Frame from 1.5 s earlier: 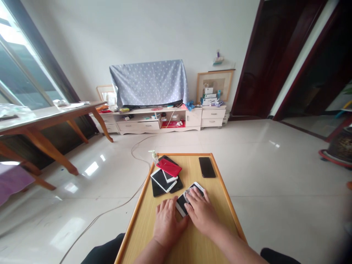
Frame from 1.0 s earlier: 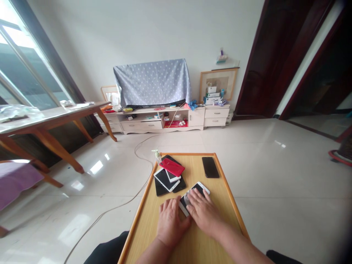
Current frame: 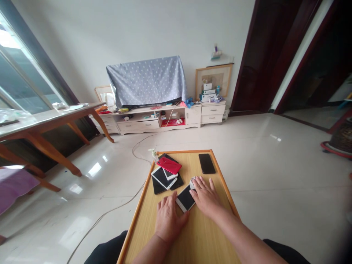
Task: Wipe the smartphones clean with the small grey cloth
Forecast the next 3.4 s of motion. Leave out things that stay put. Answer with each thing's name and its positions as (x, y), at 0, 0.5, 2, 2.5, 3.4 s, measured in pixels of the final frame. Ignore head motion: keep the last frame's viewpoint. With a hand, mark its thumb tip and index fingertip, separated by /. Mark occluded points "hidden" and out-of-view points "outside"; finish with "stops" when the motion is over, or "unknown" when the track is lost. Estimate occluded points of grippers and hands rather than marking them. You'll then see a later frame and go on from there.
small grey cloth: (193, 184) (190, 184) (187, 205) (186, 201) (187, 186)
right hand: (190, 193)/(190, 181) (188, 193)/(188, 182) (185, 220)/(186, 202) (184, 214)/(184, 201) (186, 195)/(185, 186)

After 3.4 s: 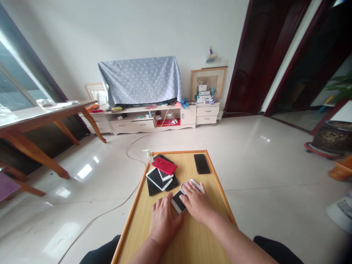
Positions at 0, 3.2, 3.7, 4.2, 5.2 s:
white smartphone with black screen: (185, 196) (202, 163) stops
left hand: (178, 213)/(173, 195) (208, 164)/(204, 166) unknown

